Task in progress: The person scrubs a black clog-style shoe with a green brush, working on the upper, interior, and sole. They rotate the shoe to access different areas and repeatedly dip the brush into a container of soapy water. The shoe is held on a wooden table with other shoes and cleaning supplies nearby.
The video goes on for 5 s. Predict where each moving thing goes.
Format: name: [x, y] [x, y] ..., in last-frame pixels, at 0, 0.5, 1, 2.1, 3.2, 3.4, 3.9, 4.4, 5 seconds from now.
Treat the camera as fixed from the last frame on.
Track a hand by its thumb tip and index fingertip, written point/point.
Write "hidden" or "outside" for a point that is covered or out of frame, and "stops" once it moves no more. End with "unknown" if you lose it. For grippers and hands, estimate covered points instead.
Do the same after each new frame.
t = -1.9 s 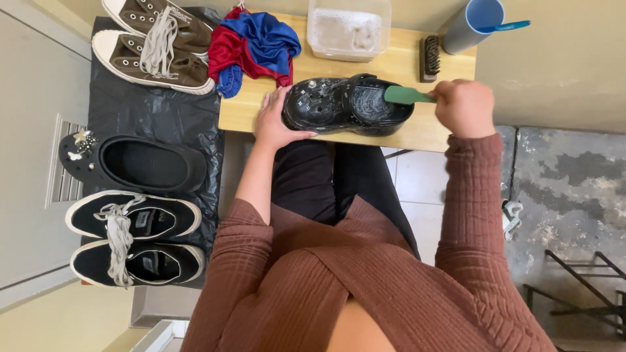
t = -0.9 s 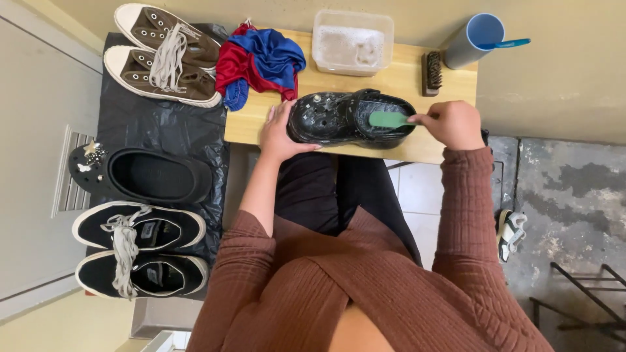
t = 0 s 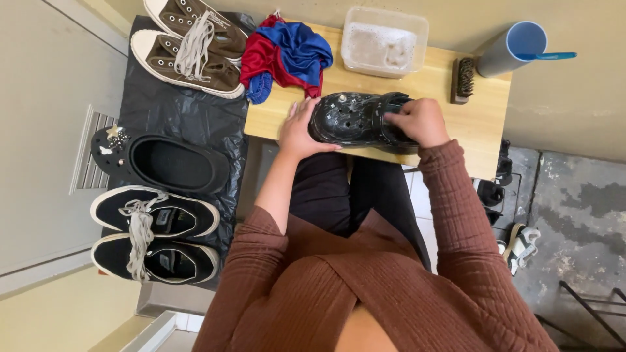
green scrub brush: hidden hidden [406, 108] hidden [397, 109] [413, 107] [421, 128] [429, 125] [406, 58]
right hand: [387, 117]/[400, 122] [381, 120]/[388, 121] [407, 113]/[411, 112] [388, 117]/[384, 119] [400, 116]/[401, 118] [417, 111]/[418, 114] [444, 124]/[441, 127] [460, 126]/[456, 131] [422, 57]/[429, 75]

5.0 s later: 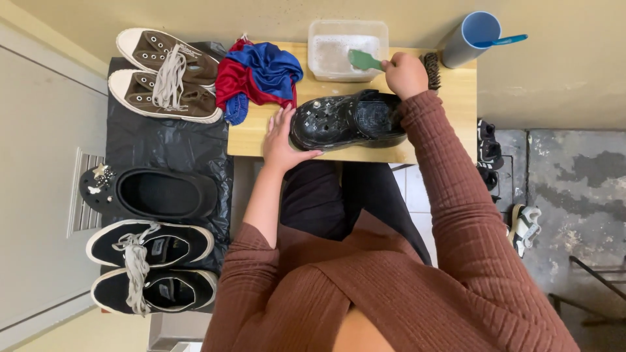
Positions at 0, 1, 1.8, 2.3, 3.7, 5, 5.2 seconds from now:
green scrub brush: [372, 63] [412, 46] [404, 99] [398, 117] [398, 143] [414, 107] [398, 117]
left hand: [321, 152]/[296, 109] [323, 149]/[295, 103] [322, 121]/[295, 91] [339, 116]/[303, 93] [339, 125]/[306, 98] stops
right hand: [387, 59]/[396, 76] [425, 65]/[419, 77] [420, 112]/[417, 112] [404, 129]/[407, 128] [409, 155]/[410, 162] [408, 125]/[406, 135] [405, 129]/[406, 140]

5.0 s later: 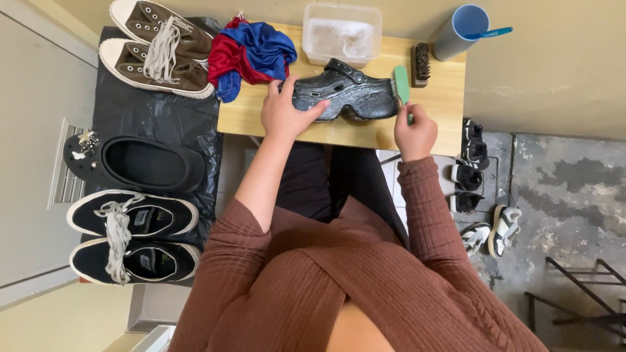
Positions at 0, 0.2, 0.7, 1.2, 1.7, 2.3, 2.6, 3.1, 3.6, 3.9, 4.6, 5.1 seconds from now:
green scrub brush: [403, 92] [387, 101] [374, 122] [402, 115] [389, 102] [397, 98] [397, 110] [326, 117] [305, 107] [312, 109] [375, 111] [394, 116]
left hand: [327, 106]/[297, 77] [327, 107]/[297, 77] [327, 107]/[298, 77] [326, 108]/[298, 77] [326, 108]/[299, 77] [326, 108]/[297, 77] [326, 108]/[297, 77] [315, 127]/[284, 76] [314, 129]/[286, 80] [316, 126]/[276, 73] [319, 124]/[299, 82] [317, 138]/[289, 89]
right hand: [396, 110]/[394, 119] [393, 113]/[393, 124] [384, 138]/[382, 147] [394, 134]/[392, 144] [389, 119]/[390, 128] [394, 119]/[393, 126] [395, 130]/[394, 144] [340, 132]/[342, 143] [314, 127]/[319, 134] [321, 131]/[323, 133] [382, 129]/[382, 137] [395, 134]/[394, 140]

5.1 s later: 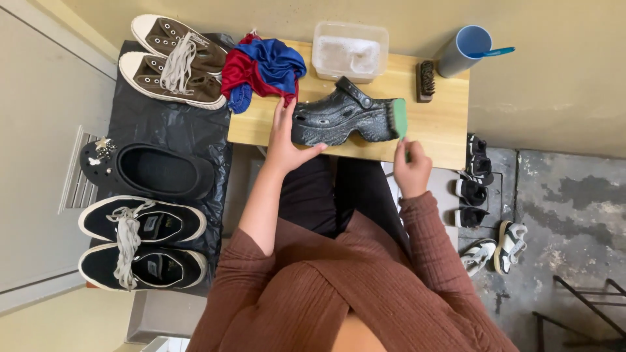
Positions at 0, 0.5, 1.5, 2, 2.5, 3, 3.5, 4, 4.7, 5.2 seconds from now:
black platform clog: [346, 115] [349, 126] [347, 119] [362, 116] [360, 112] [357, 110] [356, 108] [360, 119] [354, 117] [355, 115]
green scrub brush: [400, 127] [406, 84] [385, 56] [365, 114] [379, 109] [352, 130] [347, 130] [368, 113] [441, 97] [424, 131]
left hand: [325, 147]/[299, 99] [320, 156]/[303, 120] [323, 145]/[301, 102] [345, 140]/[311, 99] [340, 143]/[308, 99] [336, 137]/[304, 98] [334, 136]/[302, 98] [336, 149]/[312, 106] [321, 147]/[302, 102] [376, 126]/[373, 108]
right hand: [401, 144]/[399, 150] [407, 102]/[410, 102] [395, 69]/[397, 74] [362, 136]/[363, 145] [379, 132]/[379, 142] [366, 141]/[367, 158] [358, 144]/[358, 152] [359, 138]/[363, 141] [438, 121]/[437, 122] [429, 145]/[427, 145]

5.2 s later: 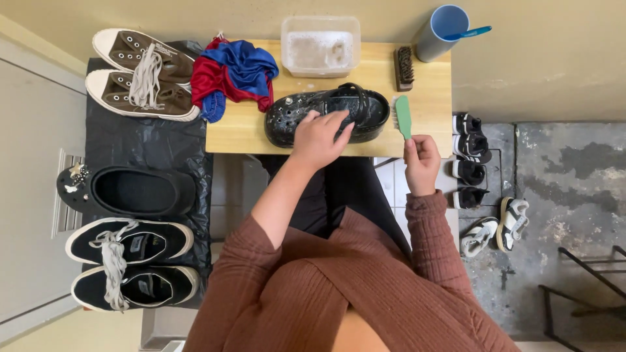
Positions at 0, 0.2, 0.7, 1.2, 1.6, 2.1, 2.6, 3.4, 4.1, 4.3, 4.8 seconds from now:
green scrub brush: [404, 125] [403, 128] [364, 124] [367, 146] [374, 123] [363, 99] [361, 84] [360, 100] [364, 117] [337, 116] [345, 110]
left hand: [352, 127]/[346, 109] [366, 109]/[353, 99] [354, 90]/[354, 82] [355, 89]/[352, 86] [354, 124]/[348, 123] [352, 127]/[340, 136] [348, 132]/[337, 143] [347, 133]/[336, 140] [318, 118]/[322, 96] [329, 121]/[322, 97] [336, 132]/[325, 98]
right hand: [410, 140]/[409, 139] [408, 136]/[405, 137] [368, 141]/[374, 150] [373, 150]/[376, 155] [381, 123]/[388, 130] [371, 104]/[382, 106] [366, 94]/[380, 95] [370, 103]/[383, 102] [366, 116]/[375, 115] [344, 121]/[352, 119] [334, 111]/[339, 109]

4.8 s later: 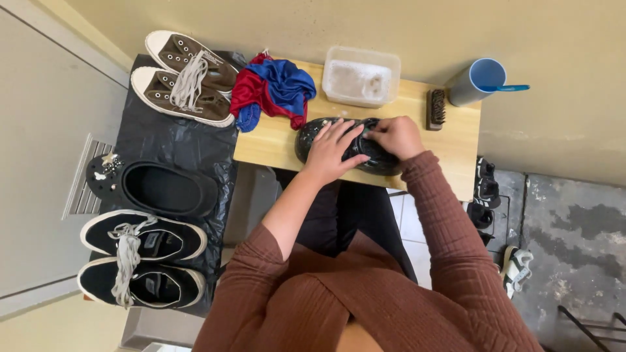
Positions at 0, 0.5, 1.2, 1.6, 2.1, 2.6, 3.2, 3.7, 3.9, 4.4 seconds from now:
green scrub brush: [378, 140] [388, 136] hidden hidden hidden [384, 152] [409, 156] [391, 148] [413, 139] [434, 143]
left hand: [369, 160]/[364, 126] [339, 169]/[320, 113] [331, 171]/[311, 120] [332, 168]/[311, 120] [331, 168]/[312, 120] [330, 168]/[312, 121] [330, 168]/[312, 121] [330, 169]/[312, 121] [329, 169]/[312, 121] [327, 175]/[312, 120]
right hand: [365, 138]/[370, 137] [395, 144]/[395, 137] [366, 143]/[364, 144] [370, 140]/[369, 141] [365, 143]/[369, 144] [387, 151]/[393, 148] [420, 156]/[425, 155] [404, 157]/[408, 153] [416, 149]/[422, 145] [436, 156]/[439, 154]

